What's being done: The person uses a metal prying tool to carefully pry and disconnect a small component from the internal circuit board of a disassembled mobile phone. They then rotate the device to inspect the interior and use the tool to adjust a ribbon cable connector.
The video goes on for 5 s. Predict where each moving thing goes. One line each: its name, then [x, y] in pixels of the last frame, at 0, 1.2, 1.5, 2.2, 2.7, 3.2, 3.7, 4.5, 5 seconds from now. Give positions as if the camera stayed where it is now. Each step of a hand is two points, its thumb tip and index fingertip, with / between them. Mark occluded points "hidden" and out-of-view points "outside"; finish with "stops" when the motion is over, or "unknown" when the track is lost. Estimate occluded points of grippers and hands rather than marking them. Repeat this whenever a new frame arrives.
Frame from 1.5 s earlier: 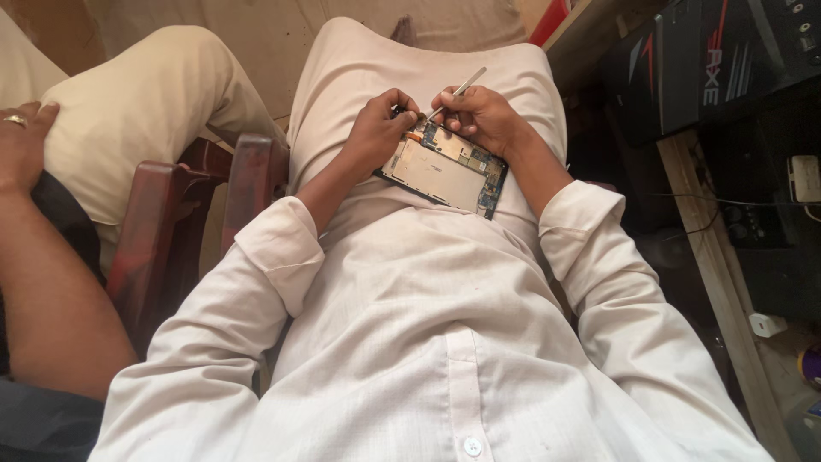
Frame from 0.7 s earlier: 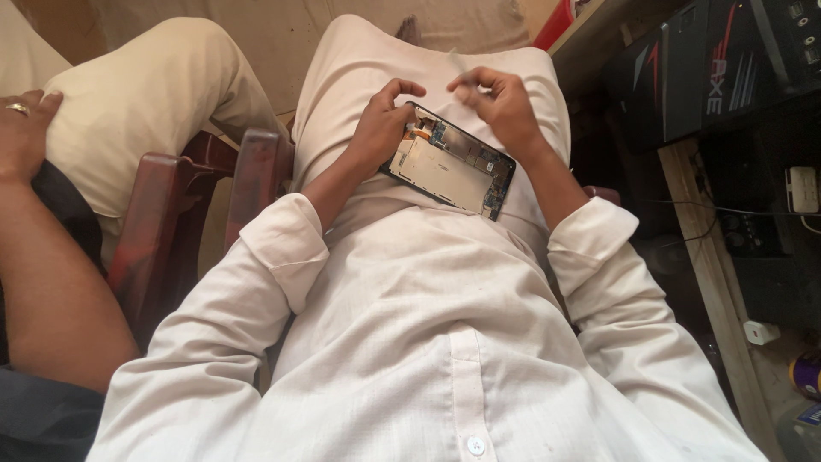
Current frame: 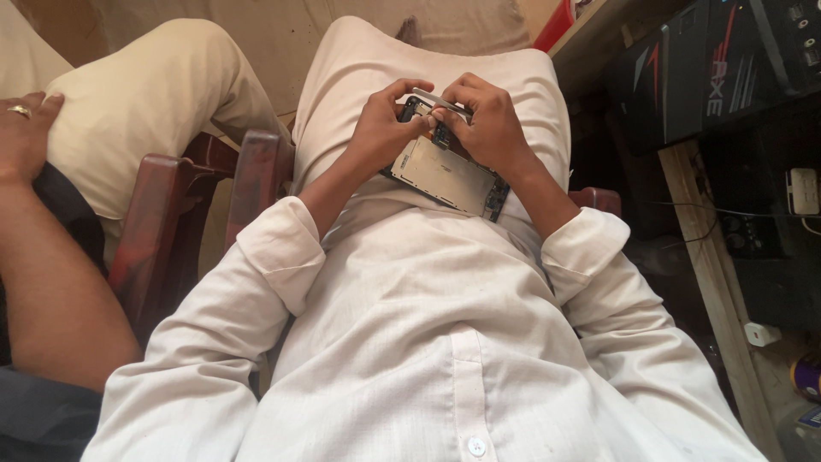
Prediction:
left hand: [431, 122]/[432, 88] [427, 126]/[427, 127] [428, 125]/[428, 125] [428, 131]/[426, 128] [427, 132]/[423, 128] [429, 132]/[426, 127] [430, 131]/[427, 129] [429, 132]/[434, 120] [429, 124]/[432, 125]

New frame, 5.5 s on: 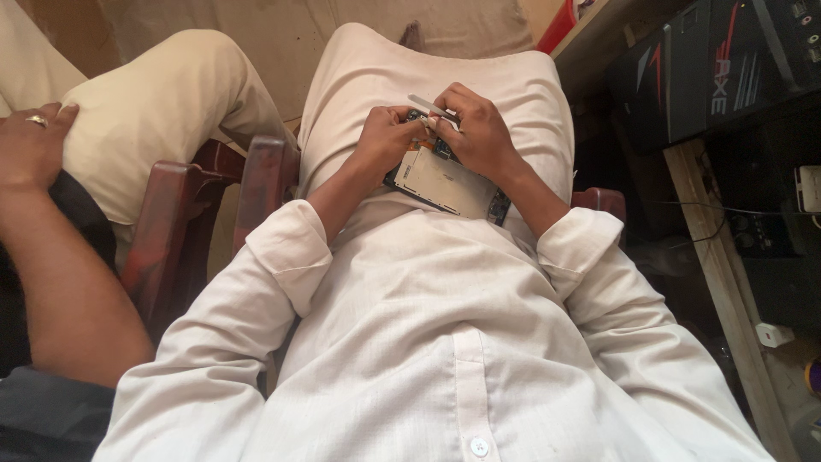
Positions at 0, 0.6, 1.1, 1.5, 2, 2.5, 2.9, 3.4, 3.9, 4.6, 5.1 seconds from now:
slim metal prying tool: [436, 109] [437, 106] [442, 109] [439, 110] [433, 107] [429, 104] [437, 107] [441, 100] [450, 95] [465, 88] [466, 83]
left hand: [429, 128]/[432, 132] [427, 132]/[431, 132] [423, 132]/[438, 122] [418, 128]/[435, 123] [418, 129]/[435, 121] [420, 130]/[438, 122] [420, 128]/[437, 119] [425, 128]/[437, 120] [431, 130]/[435, 104] stops
right hand: [431, 119]/[438, 116] [432, 120]/[435, 118] [437, 124]/[436, 114] [436, 120]/[439, 114] [433, 118]/[439, 112] [430, 115]/[439, 110] [432, 118]/[436, 110] [434, 118]/[438, 110] [436, 110]/[439, 101] [440, 126]/[446, 80] [442, 108]/[445, 82]

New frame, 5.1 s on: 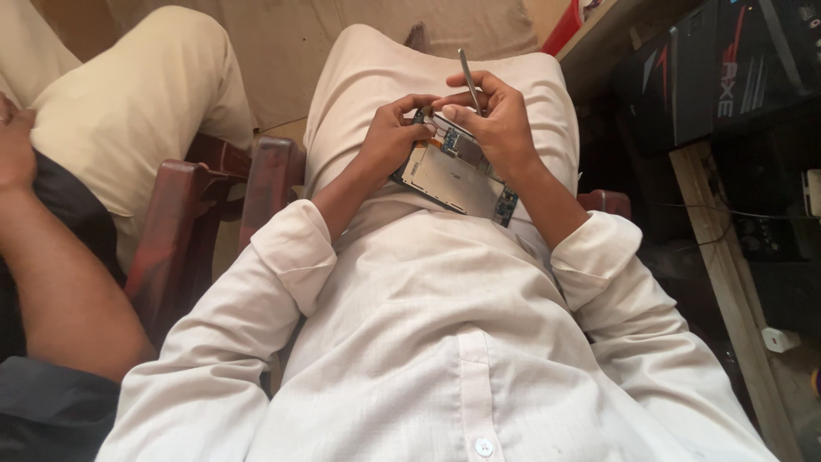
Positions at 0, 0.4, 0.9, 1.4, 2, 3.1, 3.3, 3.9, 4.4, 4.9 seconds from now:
opened phone with exposed circuit board: [457, 167] [443, 150] [417, 136] [408, 184] [426, 199] [425, 191] stops
slim metal prying tool: [471, 85] [486, 81] [474, 92] [489, 151] [510, 153] [498, 38] [506, 37] [510, 58] [504, 53] [504, 79]
left hand: [434, 130]/[442, 102] [414, 105]/[429, 75] [400, 83]/[414, 58] [427, 120]/[457, 86] [462, 147]/[492, 104] [462, 108]/[447, 94] [456, 101]/[441, 94] [456, 101]/[447, 90] [462, 95]/[448, 91] [463, 91]/[443, 92]
right hand: [447, 109]/[450, 83] [464, 100]/[466, 89] [453, 119]/[447, 108] [459, 175]/[459, 164] [475, 160]/[492, 138] [484, 69]/[481, 83] [486, 66]/[472, 56] [472, 93]/[475, 78] [473, 89]/[477, 81] [471, 85]/[486, 83]

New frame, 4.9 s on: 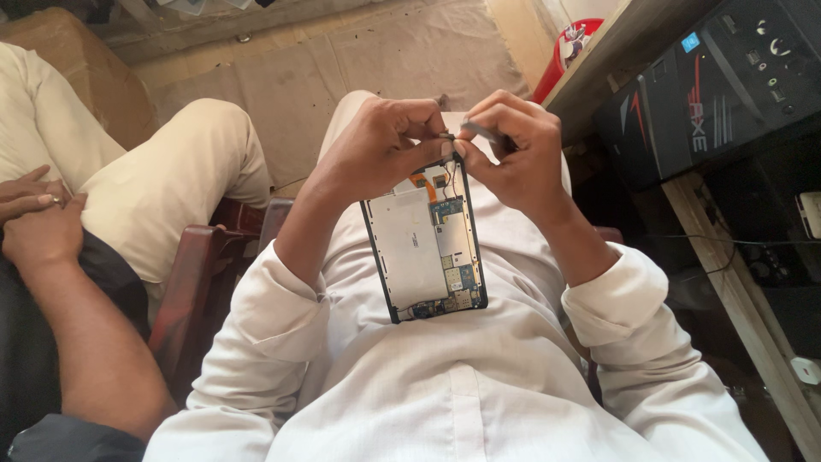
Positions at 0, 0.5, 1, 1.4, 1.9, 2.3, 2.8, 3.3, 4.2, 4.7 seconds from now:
slim metal prying tool: [488, 133] [481, 159] [476, 193] [494, 154] [499, 159] [473, 180] [461, 192] [481, 180] [473, 168] [457, 187]
right hand: [458, 141]/[471, 138] [457, 148]/[467, 143] [459, 158]/[466, 149] [455, 146]/[468, 137] [459, 146]/[472, 136] [458, 144]/[471, 142] [453, 157]/[467, 149] [457, 141]/[465, 133] [460, 151]/[472, 146] [449, 165]/[468, 152]

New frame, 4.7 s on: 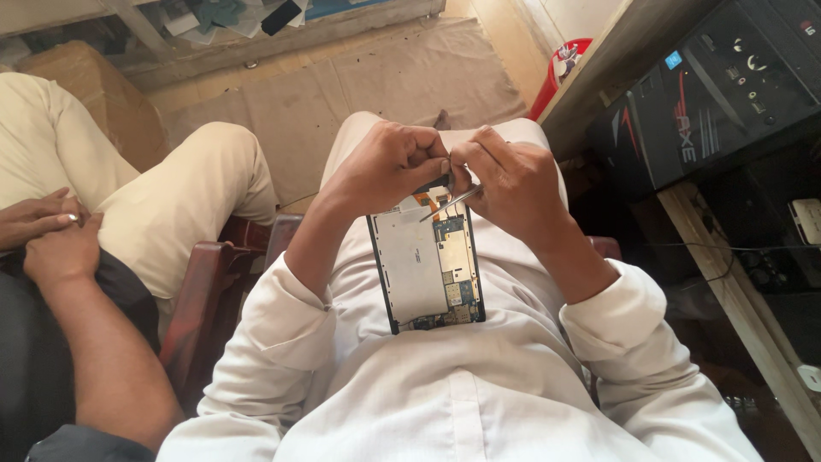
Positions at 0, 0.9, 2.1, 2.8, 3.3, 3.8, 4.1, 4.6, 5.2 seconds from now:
slim metal prying tool: [455, 200] [478, 192] [462, 191] [479, 186] [471, 197] [461, 211] [465, 212] [492, 180] [485, 172]
left hand: [444, 168]/[434, 171] [447, 164]/[439, 165] [443, 145]/[439, 158] stops
right hand: [447, 180]/[464, 167] [454, 159]/[462, 152] [453, 157]/[460, 146] [456, 155]/[463, 148] [454, 159]/[459, 156] [466, 170]/[455, 157] [456, 168]/[464, 159] [455, 159]/[465, 150] [462, 151]/[469, 150]

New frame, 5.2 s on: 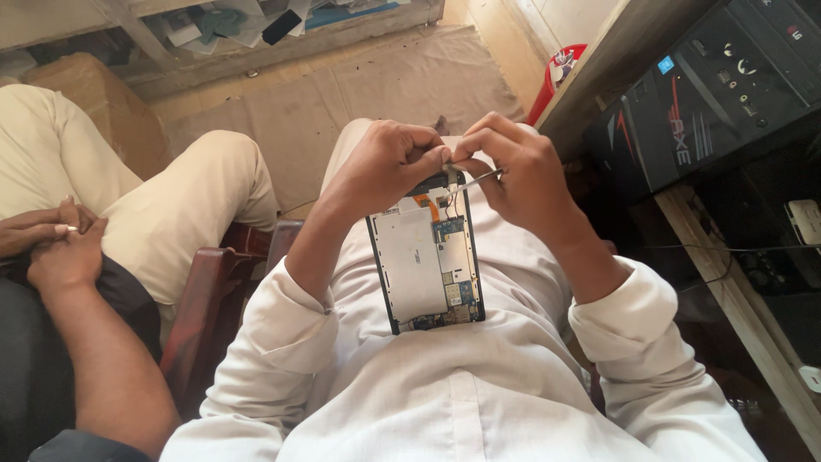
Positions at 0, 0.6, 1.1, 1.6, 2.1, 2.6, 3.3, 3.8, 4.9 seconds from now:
slim metal prying tool: [482, 177] [467, 214] [499, 163] [487, 173] [475, 212] [477, 207] [494, 166] [479, 219] [478, 192]
right hand: [459, 157]/[466, 155] [459, 169]/[463, 166] [458, 168]/[466, 158] [464, 162]/[468, 157] [459, 170]/[468, 170] [458, 170]/[468, 167] [458, 169]/[469, 164] [463, 176]/[467, 173] [456, 174]/[459, 161]

